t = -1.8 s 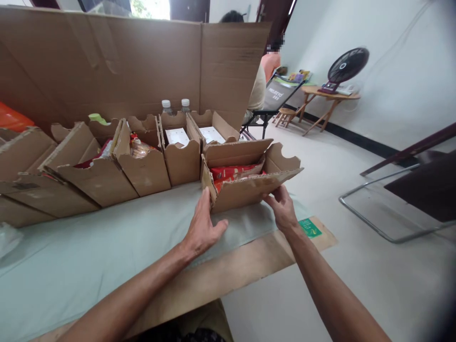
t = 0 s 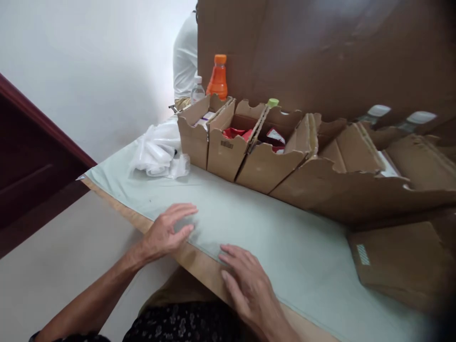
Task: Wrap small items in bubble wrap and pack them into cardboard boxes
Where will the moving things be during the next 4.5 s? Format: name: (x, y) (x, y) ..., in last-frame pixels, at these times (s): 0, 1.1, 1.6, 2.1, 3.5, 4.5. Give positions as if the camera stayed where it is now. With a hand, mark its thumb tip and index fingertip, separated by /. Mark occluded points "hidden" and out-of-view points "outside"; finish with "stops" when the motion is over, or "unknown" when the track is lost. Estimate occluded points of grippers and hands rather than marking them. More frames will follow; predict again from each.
bubble wrap sheet: (160, 154) (160, 154) (158, 151) (165, 148) (244, 219) (261, 235)
left hand: (190, 226)/(199, 214) (160, 175)/(166, 171) (159, 176)/(164, 174) (151, 172)/(153, 163) (191, 235)/(210, 218) (199, 215)/(203, 210)
right hand: (226, 271)/(215, 258) (190, 195)/(187, 183) (166, 154)/(164, 155) (174, 148)/(175, 149) (218, 233)/(220, 227) (290, 250)/(296, 231)

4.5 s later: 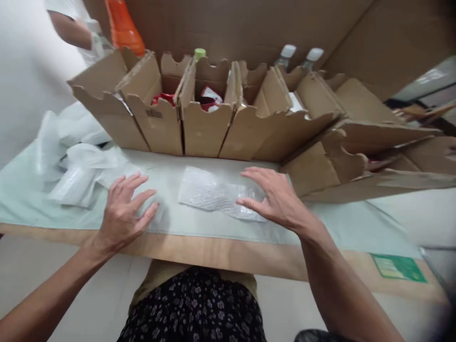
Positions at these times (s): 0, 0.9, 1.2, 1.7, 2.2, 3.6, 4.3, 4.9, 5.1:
bubble wrap sheet: (217, 195) (220, 203) (223, 205) (224, 207) (243, 226) (230, 203) (228, 210) (231, 230) (267, 247)
left hand: (152, 201)/(154, 194) (228, 228)/(236, 210) (180, 223)/(189, 204) (188, 205)/(183, 207) (218, 186)/(226, 167) (219, 217)/(223, 206) (218, 208)/(219, 200) (235, 231)/(220, 198) (260, 251)/(266, 212)
right hand: (240, 198)/(243, 180) (246, 224)/(240, 209) (278, 231)/(270, 217) (262, 209)/(258, 205) (264, 266)/(259, 235) (249, 217)/(242, 208) (242, 223)/(239, 214) (252, 245)/(247, 218) (278, 257)/(269, 236)

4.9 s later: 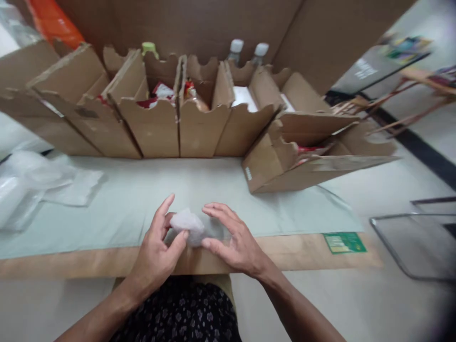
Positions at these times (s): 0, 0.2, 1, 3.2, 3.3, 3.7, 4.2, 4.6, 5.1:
cardboard box with red snack packets: (313, 157) (313, 157) (329, 165) (262, 189) (305, 187) (373, 176) (362, 139) (338, 114) (338, 114)
cardboard box with white carton: (298, 97) (298, 97) (298, 97) (298, 97) (298, 97) (298, 97) (298, 97) (298, 97) (296, 124)
bubble wrap sheet: (188, 227) (220, 239) (422, 142) (262, 194) (262, 194) hidden hidden hidden hidden
left hand: (188, 227)/(175, 195) (212, 244)/(212, 204) (304, 185)/(324, 187) unknown
right hand: (201, 240)/(200, 212) (221, 248)/(217, 228) outside/(443, 131) (310, 205)/(298, 188) (349, 201)/(332, 189) (378, 212)/(359, 188) (324, 172)/(326, 161) (331, 153)/(333, 151) (304, 148)/(297, 148)

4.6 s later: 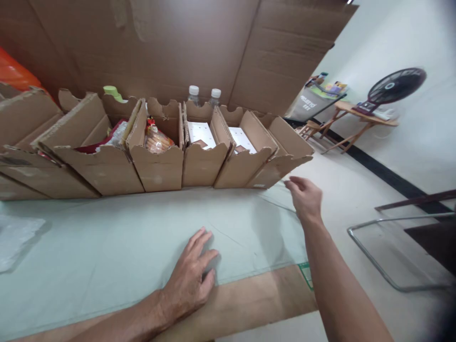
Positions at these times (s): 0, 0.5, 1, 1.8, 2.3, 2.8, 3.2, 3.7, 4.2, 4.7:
cardboard box with white carton: (244, 150) (245, 157) (309, 269) (171, 196) (171, 195) (166, 186) stops
bubble wrap sheet: (16, 239) (16, 239) (16, 239) (16, 239) (16, 239) (16, 239) (10, 230) (77, 279) (74, 301) (77, 320)
left hand: (203, 269)/(220, 257) (198, 247)/(200, 221) (219, 280)/(207, 220) (123, 236)/(113, 211) (133, 236)/(122, 206) (76, 281)/(66, 250) outside outside (40, 316)/(69, 276) (45, 308)/(70, 277)
right hand: (283, 179)/(285, 176) (254, 179)/(249, 178) outside/(436, 341) (207, 226)/(213, 211) (186, 232)/(186, 191) (63, 299)/(41, 285) (16, 226)/(11, 232) (123, 285)/(100, 292) (105, 320)/(83, 339) outside

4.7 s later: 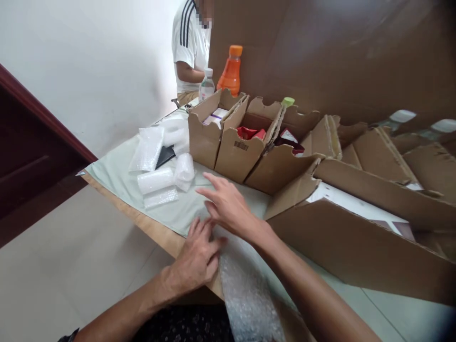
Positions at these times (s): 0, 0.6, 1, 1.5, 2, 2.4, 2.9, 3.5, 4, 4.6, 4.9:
bubble wrap sheet: (246, 285) (242, 283) (242, 283) (234, 271) (200, 196) (183, 183) stops
curled bubble wrap sheet: (185, 171) (228, 222) (287, 310) outside outside outside (279, 279) (271, 270) (275, 276) (255, 333) (247, 277)
left hand: (212, 252)/(227, 243) (210, 247)/(213, 231) (217, 235)/(213, 212) (221, 221)/(213, 224) (247, 230)/(250, 213) (346, 296)/(342, 307) (220, 242)/(208, 242) (245, 270)/(253, 249) (238, 270)/(241, 250) (237, 263)/(249, 250) outside/(234, 280)
right hand: (210, 201)/(195, 195) (241, 226)/(236, 226) (328, 321)/(310, 325) outside/(379, 337) outside outside outside/(372, 329) (305, 317)/(300, 285) (349, 313)/(346, 313) outside outside/(276, 316)

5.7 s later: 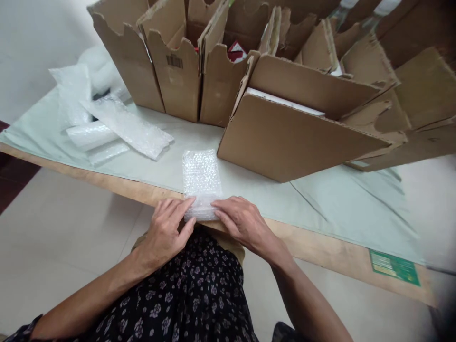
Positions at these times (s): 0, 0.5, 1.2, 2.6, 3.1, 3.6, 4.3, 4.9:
curled bubble wrap sheet: (202, 188) (202, 183) (205, 185) (252, 212) (237, 210) outside (353, 121) (344, 126)
left hand: (191, 216)/(197, 199) (196, 209)/(202, 196) (191, 196)/(193, 185) (144, 202)/(147, 182) (227, 211)/(233, 195) (232, 171)/(228, 150) (231, 179)/(235, 174) (222, 154)/(214, 120)
right hand: (216, 210)/(208, 207) (213, 196)/(208, 191) (218, 205)/(218, 194) (259, 218)/(255, 205) (250, 223)/(246, 198) outside (354, 123)/(362, 130) outside/(445, 125)

